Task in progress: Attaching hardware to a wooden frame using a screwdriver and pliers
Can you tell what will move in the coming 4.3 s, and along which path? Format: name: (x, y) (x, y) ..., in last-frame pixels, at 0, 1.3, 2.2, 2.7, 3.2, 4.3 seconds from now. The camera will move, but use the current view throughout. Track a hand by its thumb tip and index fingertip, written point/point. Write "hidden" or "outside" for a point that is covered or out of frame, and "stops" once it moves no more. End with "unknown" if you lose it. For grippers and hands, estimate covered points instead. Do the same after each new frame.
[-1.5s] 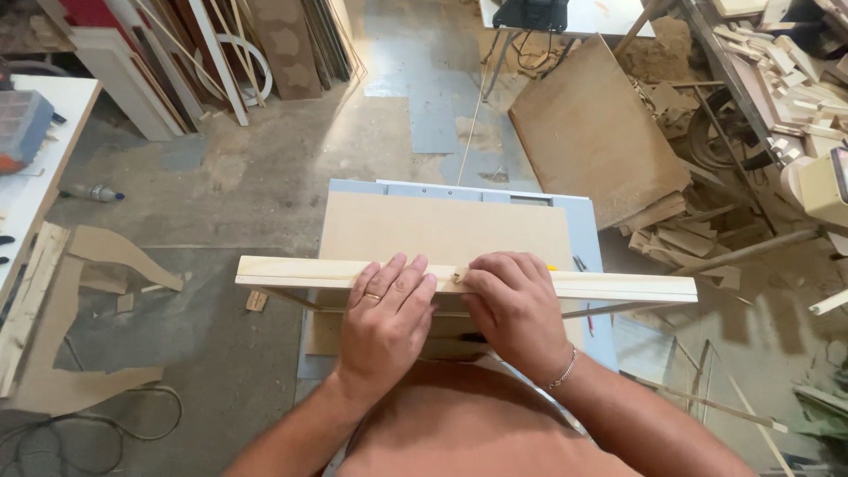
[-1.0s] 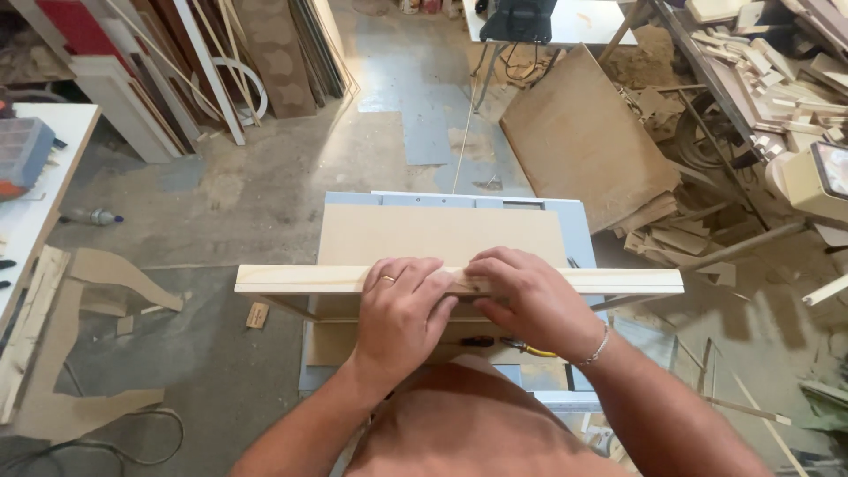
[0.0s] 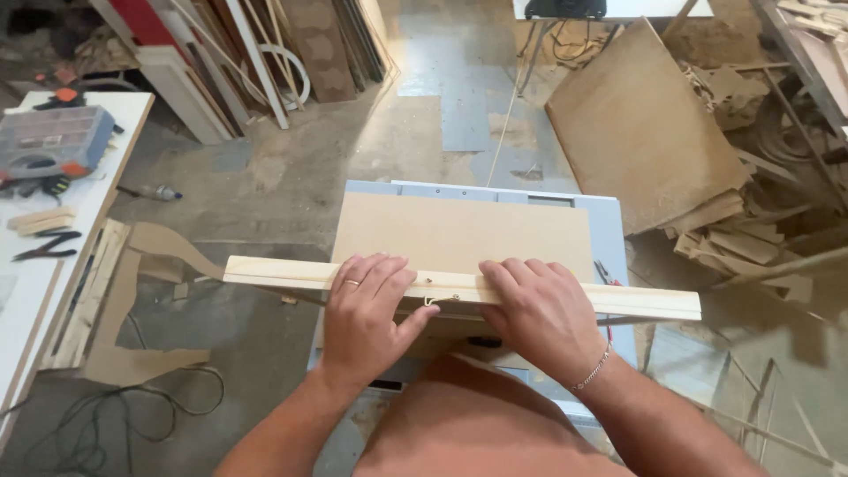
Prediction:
hinged wooden frame: (461, 289) (403, 288) stops
brass hook latch: (439, 301) (425, 306) (415, 293) stops
left hand: (437, 306)/(413, 275) (235, 280)/(207, 268) (407, 294)/(392, 282) (399, 288)/(391, 287) (398, 281)/(389, 295) (402, 288)/(401, 291)
right hand: (488, 313)/(486, 274) (636, 302)/(640, 277) (439, 298)/(456, 271) (432, 303)/(452, 277) stops

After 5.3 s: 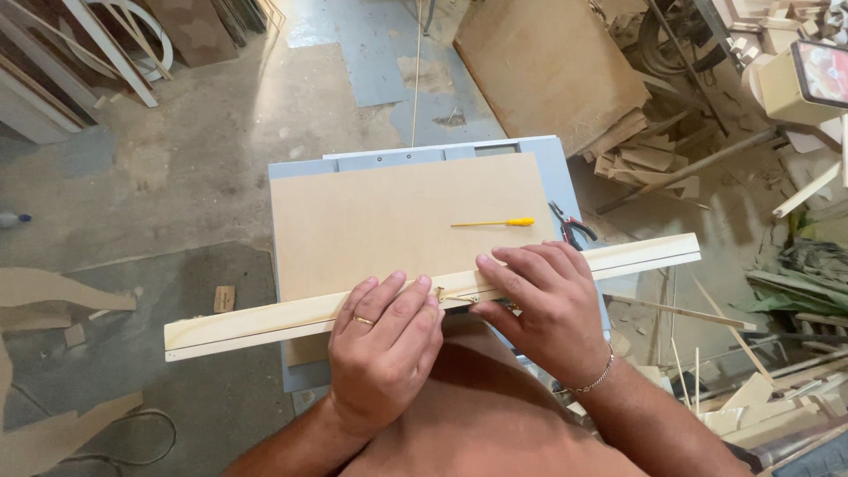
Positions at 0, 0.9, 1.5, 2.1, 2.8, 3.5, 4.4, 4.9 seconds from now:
left hand: (437, 305)/(436, 306) (440, 299)/(432, 304) (431, 290)/(425, 314) (445, 305)/(440, 287) (441, 305)/(444, 289) (433, 323)/(432, 307) (439, 332)/(429, 305) (438, 301)/(448, 294)
right hand: (469, 304)/(481, 266) (471, 308)/(482, 265) (471, 308)/(481, 266) (475, 306)/(482, 271) (481, 324)/(483, 274) (470, 331)/(473, 287) (461, 307)/(455, 304) (479, 291)/(499, 273)

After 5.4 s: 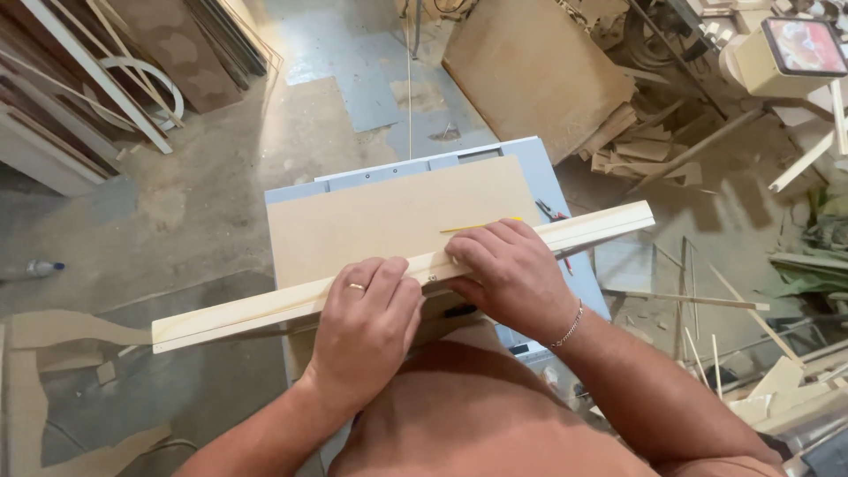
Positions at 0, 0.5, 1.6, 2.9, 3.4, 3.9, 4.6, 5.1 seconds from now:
hinged wooden frame: (411, 274) (418, 274) (411, 269) (371, 277) (385, 274) (399, 271) stops
yellow-handled pliers: hidden hidden (503, 301) (492, 309) (470, 312) stops
brass hook latch: (424, 294) (436, 304) (453, 275) (468, 290) (467, 300) stops
left hand: (413, 286)/(408, 294) (438, 286)/(433, 275) (430, 273)/(431, 274) (423, 280)/(436, 275) (434, 286)/(442, 274) stops
right hand: (457, 268)/(457, 254) (468, 271)/(453, 251) (519, 316)/(521, 303) (482, 322)/(473, 302) (453, 310)/(448, 304) (439, 313)/(440, 319) (440, 315)/(444, 321) (432, 315)/(436, 320)

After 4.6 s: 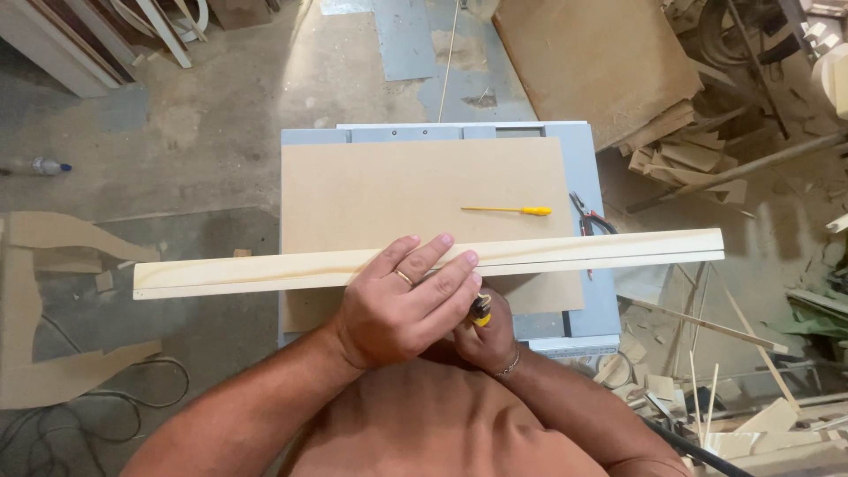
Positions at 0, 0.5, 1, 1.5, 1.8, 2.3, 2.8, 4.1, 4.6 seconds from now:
hinged wooden frame: (429, 264) (429, 265) (429, 267) (422, 246) (404, 241) (383, 242) (380, 245) (383, 247) (395, 247)
yellow-handled pliers: (481, 313) (482, 313) (481, 313) (471, 318) (497, 314) (526, 311) (531, 312) (536, 315) (539, 328)
brass hook latch: (482, 298) (483, 299) (482, 297) (479, 277) (468, 273) (490, 278) (489, 281) (491, 280) (477, 274)
left hand: (470, 294)/(473, 280) (469, 297)/(472, 283) (469, 298)/(471, 282) (460, 264)/(467, 263) (451, 255)/(464, 255) (455, 254)/(463, 253) (455, 266)/(470, 253) (459, 263)/(464, 257) (486, 294)/(465, 255)
right hand: (453, 306)/(456, 312) (446, 308)/(449, 312) (448, 309)/(449, 316) (450, 318)/(437, 304) (481, 326)/(465, 306) (515, 330)/(528, 344) (528, 330)/(522, 342) (517, 330)/(546, 343) (531, 346)/(536, 336)

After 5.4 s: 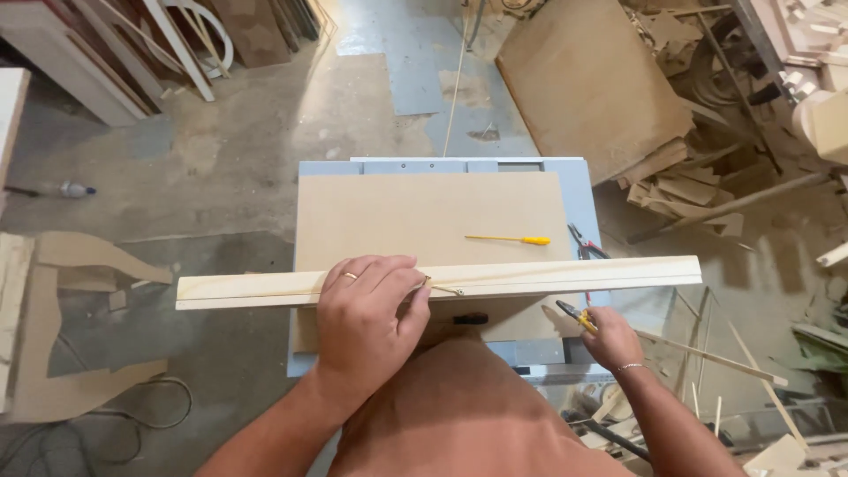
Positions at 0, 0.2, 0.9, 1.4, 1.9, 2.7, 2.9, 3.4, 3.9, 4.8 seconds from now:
hinged wooden frame: (440, 284) (449, 282) (472, 280) (475, 280) (480, 284) (442, 287) (427, 287) (402, 280) stops
yellow-handled pliers: (582, 318) (579, 314) (579, 304) (572, 298) (572, 296) (566, 358) (510, 349) (482, 334) (480, 329) (502, 326)
brass hook latch: (444, 288) (446, 286) (448, 285) (452, 290) (453, 292) (437, 316) (436, 312) (445, 311) (452, 311) (464, 311)
left hand: (418, 283)/(419, 286) (426, 283)/(423, 276) (438, 300)/(442, 264) (440, 295)/(439, 297) (431, 297)/(442, 288) (429, 320)/(457, 296) (424, 317)/(455, 294) (432, 322)/(443, 287) (429, 319)/(446, 284) (424, 322)/(447, 295)
right hand: (590, 334)/(588, 328) (584, 329)/(582, 313) (579, 314)/(587, 301) (569, 305)/(581, 293) (570, 306)/(578, 295) (553, 371)/(540, 363) (512, 366)/(482, 325) (465, 347)/(461, 324) (473, 346)/(465, 330) (499, 340)/(477, 309)

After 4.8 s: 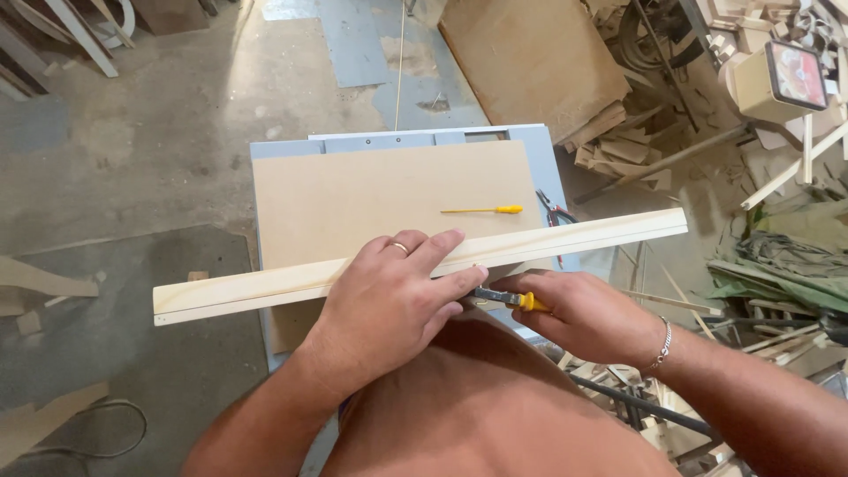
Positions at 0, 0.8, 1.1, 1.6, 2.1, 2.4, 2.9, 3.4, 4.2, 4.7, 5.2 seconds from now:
hinged wooden frame: (424, 265) (419, 264) (422, 259) (417, 257) (414, 260) (415, 261) (420, 258) (444, 254) (460, 250) (451, 252) (406, 268)
yellow-handled pliers: (518, 301) (525, 293) (521, 291) (520, 293) (521, 295) (522, 296) (516, 293) (543, 304) (527, 278) stops
black-handled screwdriver: (455, 294) (455, 294) (455, 294) (455, 294) (455, 294) (455, 294) (455, 294) (455, 294) (445, 301) (499, 308) (550, 231)
brass hook latch: (477, 290) (482, 290) (479, 283) (481, 279) (483, 282) (482, 283) (477, 280) (477, 278) (448, 251) (459, 251) (455, 265)
left hand: (449, 307)/(474, 277) (456, 295)/(479, 277) (449, 304)/(472, 260) (452, 294)/(471, 256) (453, 288)/(470, 258) (452, 289)/(472, 258) (451, 295)/(472, 257) (491, 305)/(462, 236) (431, 255)/(423, 233) (441, 261)/(448, 243) (422, 260)/(437, 257)
right hand: (518, 315)/(489, 286) (511, 310)/(530, 302) (514, 309)/(540, 300) (522, 307)/(511, 285) (511, 315)/(535, 306) (512, 314)/(533, 304) (511, 312)/(532, 310) (545, 314)/(542, 322) (453, 307)/(446, 291) (505, 318)/(502, 296) (586, 227)/(579, 218)

